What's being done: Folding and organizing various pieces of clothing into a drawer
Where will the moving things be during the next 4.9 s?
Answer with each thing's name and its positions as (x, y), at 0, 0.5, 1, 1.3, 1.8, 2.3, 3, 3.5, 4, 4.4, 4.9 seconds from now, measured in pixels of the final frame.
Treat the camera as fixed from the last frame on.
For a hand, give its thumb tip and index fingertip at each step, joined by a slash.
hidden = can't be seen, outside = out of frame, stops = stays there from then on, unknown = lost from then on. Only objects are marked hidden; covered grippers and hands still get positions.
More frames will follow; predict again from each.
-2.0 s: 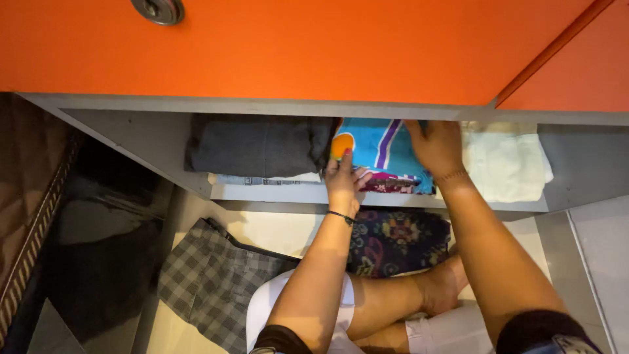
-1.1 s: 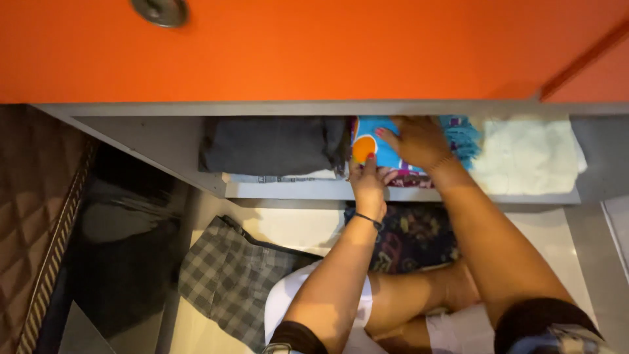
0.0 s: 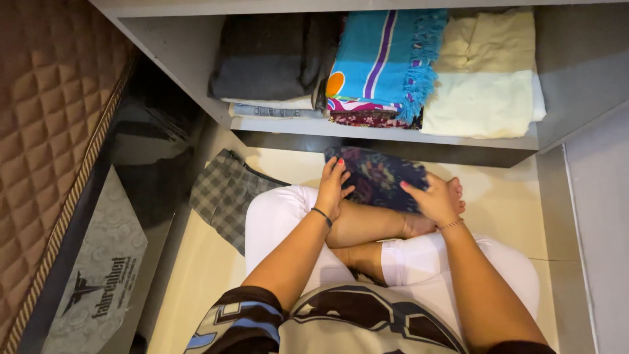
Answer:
gray cloth: hidden (409, 206) (410, 199) (447, 181) (385, 196) (384, 187) (397, 177) (370, 226) (343, 229) (335, 226) (339, 223)
navy patterned cloth: (377, 179) (366, 216) (382, 225) (385, 210) (420, 212) (371, 184) stops
left hand: (340, 162)/(336, 157) (364, 196)/(369, 193) (365, 195)/(371, 193) (360, 182)/(320, 153) (378, 201)/(374, 169) (383, 186)/(390, 190) (360, 167)/(365, 163) (283, 194)/(292, 182) (290, 218)/(283, 196) (258, 213)/(258, 200) (283, 226)/(274, 199)
right hand: (402, 186)/(406, 175) (383, 281)/(377, 259) (410, 225)/(417, 225) (452, 218)/(448, 214) (387, 214)/(380, 210) (389, 216)/(383, 212) (436, 187)/(437, 177) (473, 169)/(476, 154) (404, 196)/(403, 182) (342, 272)/(324, 236) (342, 272)/(329, 244)

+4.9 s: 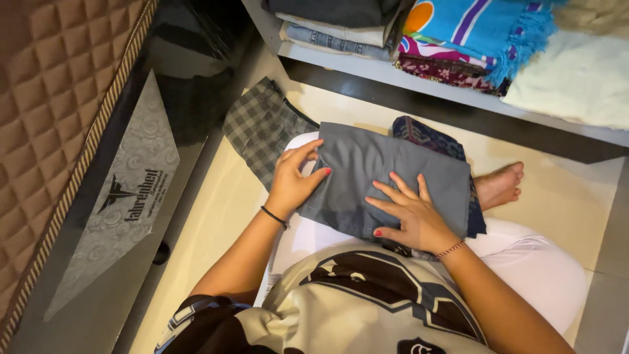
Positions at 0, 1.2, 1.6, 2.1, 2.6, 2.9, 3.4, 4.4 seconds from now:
gray cloth: (385, 182) (398, 186) (396, 189) (404, 184) stops
left hand: (324, 173)/(321, 141) (360, 166)/(370, 133) (338, 168)/(341, 148) (364, 198)/(369, 182) (375, 194)/(372, 191) (378, 186)/(372, 185) (382, 184)/(379, 187) (121, 135)/(125, 134)
right hand: (376, 233)/(368, 202) (445, 168)/(428, 166) (456, 163)/(438, 158) (419, 189)/(416, 168) (412, 187)/(420, 165) (407, 195)/(412, 184) (406, 197)/(402, 185) unknown

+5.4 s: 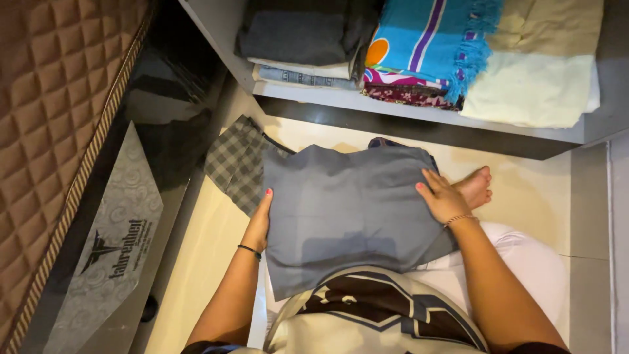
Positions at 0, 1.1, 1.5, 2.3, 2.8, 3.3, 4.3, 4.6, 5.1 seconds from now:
gray cloth: (354, 211) (415, 217) (434, 241) (446, 172) (475, 95) (412, 234) (369, 197) (374, 188) (366, 193)
left hand: (271, 189)/(276, 184) (394, 163)/(401, 133) (419, 250)/(466, 197) (315, 107)/(326, 111) outside (224, 274)/(271, 259) (319, 169)/(309, 136) (311, 165)/(319, 143) (372, 216)/(377, 177)
right hand: (417, 186)/(424, 169) (444, 217)/(429, 195) (459, 287)/(416, 260) (617, 184)/(608, 163) outside (628, 332)/(609, 320) (432, 198)/(450, 172) (433, 197)/(445, 165) (376, 199)/(381, 164)

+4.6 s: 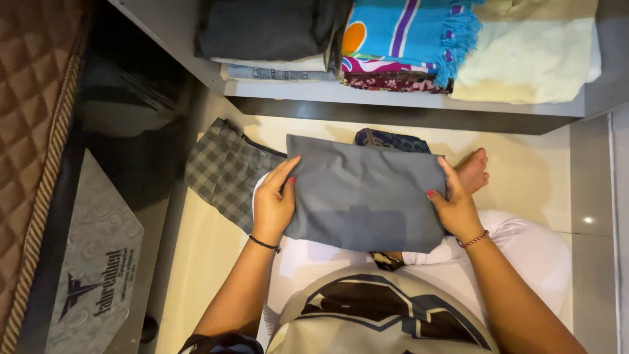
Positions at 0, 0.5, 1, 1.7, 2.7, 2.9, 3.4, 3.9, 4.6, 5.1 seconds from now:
gray cloth: (364, 195) (356, 201) (359, 203) (353, 196) (360, 204) (364, 205) (366, 188) (357, 193) (374, 172) (396, 150)
left hand: (292, 180)/(297, 157) (364, 227)/(365, 185) (301, 198)/(285, 169) (336, 254)/(341, 249) (309, 157)/(300, 162) (311, 159)/(303, 160) (303, 127)/(302, 125) (312, 173)/(305, 141) (325, 175)/(317, 165) (335, 108)/(319, 107)
right hand: (429, 194)/(439, 158) (368, 204)/(370, 166) (417, 167)/(428, 151) (387, 243)/(382, 215) (405, 164)/(404, 154) (409, 169)/(413, 160) (422, 148)/(427, 143) (394, 220)/(394, 181) (435, 192)/(427, 181) (498, 121)/(513, 129)

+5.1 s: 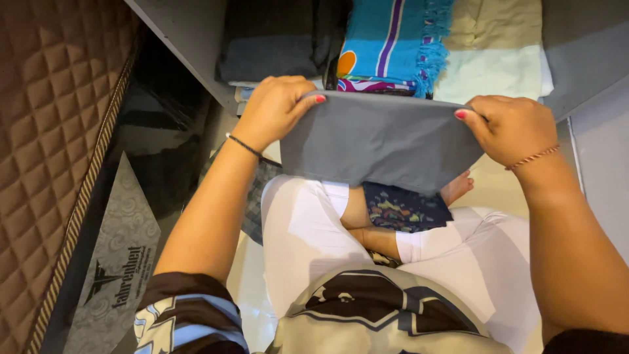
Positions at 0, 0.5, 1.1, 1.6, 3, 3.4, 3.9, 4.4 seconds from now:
gray cloth: (378, 140) (371, 180) (364, 201) (364, 204) (379, 178) (408, 109) (386, 192) (391, 184)
left hand: (324, 101)/(310, 102) (289, 193)/(305, 185) (350, 249)/(352, 239) (345, 233)/(347, 239) (324, 194)/(331, 186) (345, 135)/(343, 114) (336, 202)/(341, 173) (337, 199)/(346, 190)
right hand: (464, 113)/(478, 120) (416, 247)/(418, 235) (381, 182)/(392, 155) (380, 164)/(383, 170) (429, 150)/(433, 126) (484, 148)/(491, 139) (430, 237)/(430, 229) (436, 224)/(436, 211)

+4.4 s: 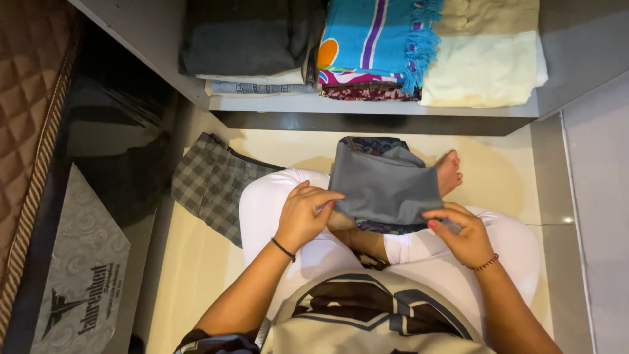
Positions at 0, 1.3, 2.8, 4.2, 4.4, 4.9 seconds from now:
gray cloth: (385, 187) (309, 207) (307, 219) (311, 213) stops
left hand: (331, 205)/(340, 195) (323, 281)/(309, 245) (271, 269)/(274, 253) (306, 288)/(284, 291) (295, 287)/(285, 294) (261, 278)/(264, 276)
right hand: (431, 225)/(430, 212) (379, 216)/(376, 189) (392, 207)/(377, 188) (321, 267)/(325, 262) (321, 268)/(325, 263) (326, 278)/(322, 266)

